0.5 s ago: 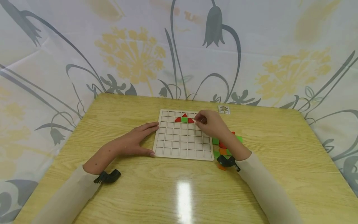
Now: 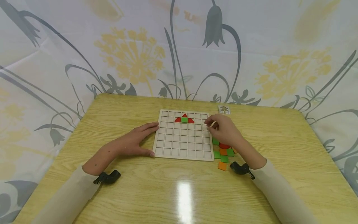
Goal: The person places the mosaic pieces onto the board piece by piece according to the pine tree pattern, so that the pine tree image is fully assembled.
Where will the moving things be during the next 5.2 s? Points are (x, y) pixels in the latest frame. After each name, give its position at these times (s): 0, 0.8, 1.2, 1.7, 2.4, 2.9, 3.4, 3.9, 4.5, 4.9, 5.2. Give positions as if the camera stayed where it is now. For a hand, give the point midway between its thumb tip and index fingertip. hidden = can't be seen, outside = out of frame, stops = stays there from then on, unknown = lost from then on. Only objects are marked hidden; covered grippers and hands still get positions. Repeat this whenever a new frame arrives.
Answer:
red quarter-circle mosaic piece: hidden hidden hidden hidden hidden (229, 140) (227, 139) (228, 139) (220, 131) (215, 129) (208, 127)
right hand: (208, 126) (218, 135) (221, 140) (222, 140) (226, 138) (229, 139) (226, 139) (227, 139) (221, 132) (216, 130) (210, 127)

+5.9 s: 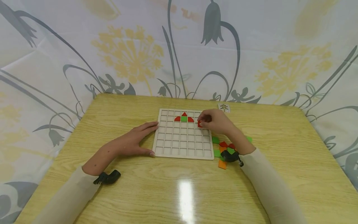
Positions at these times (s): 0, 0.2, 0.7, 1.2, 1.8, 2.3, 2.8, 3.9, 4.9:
right hand: (201, 123) (199, 123) (198, 124) (198, 125) (197, 125) (202, 124) (217, 124) (232, 131) (235, 133)

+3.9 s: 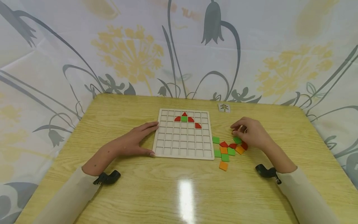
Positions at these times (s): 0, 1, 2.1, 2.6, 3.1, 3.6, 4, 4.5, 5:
red quarter-circle mosaic piece: (235, 132) (235, 132) (214, 129) (200, 125) (185, 124) (175, 123) (170, 123) stops
right hand: (233, 131) (236, 133) (217, 128) (201, 124) (187, 122) (177, 121) (172, 121) stops

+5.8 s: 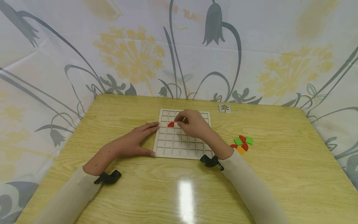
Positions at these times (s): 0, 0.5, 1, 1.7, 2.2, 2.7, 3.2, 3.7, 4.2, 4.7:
green square mosaic piece: (218, 154) (218, 154) (218, 154) (218, 154) (218, 154) (219, 153) (219, 153) (216, 148) (206, 138) (192, 133)
right hand: (178, 123) (191, 126) (205, 132) (218, 148) (219, 154) (220, 154) (220, 153) (219, 146) (208, 138) (194, 132)

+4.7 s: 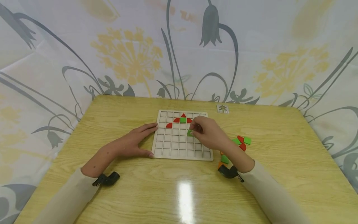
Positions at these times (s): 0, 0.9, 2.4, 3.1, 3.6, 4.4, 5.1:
green square mosaic piece: (190, 133) (179, 125) stops
right hand: (193, 132) (180, 123) (179, 124) (186, 126) (201, 129) (215, 139) (216, 141)

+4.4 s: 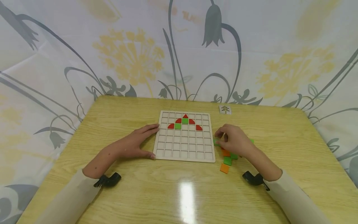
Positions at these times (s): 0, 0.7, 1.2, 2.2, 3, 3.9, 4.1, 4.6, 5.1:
green square mosaic piece: (216, 142) (217, 142) (216, 141) (203, 130) (193, 125) stops
right hand: (217, 140) (218, 143) (218, 140) (206, 129) (195, 124) (194, 126) (194, 126) (199, 128) (212, 137)

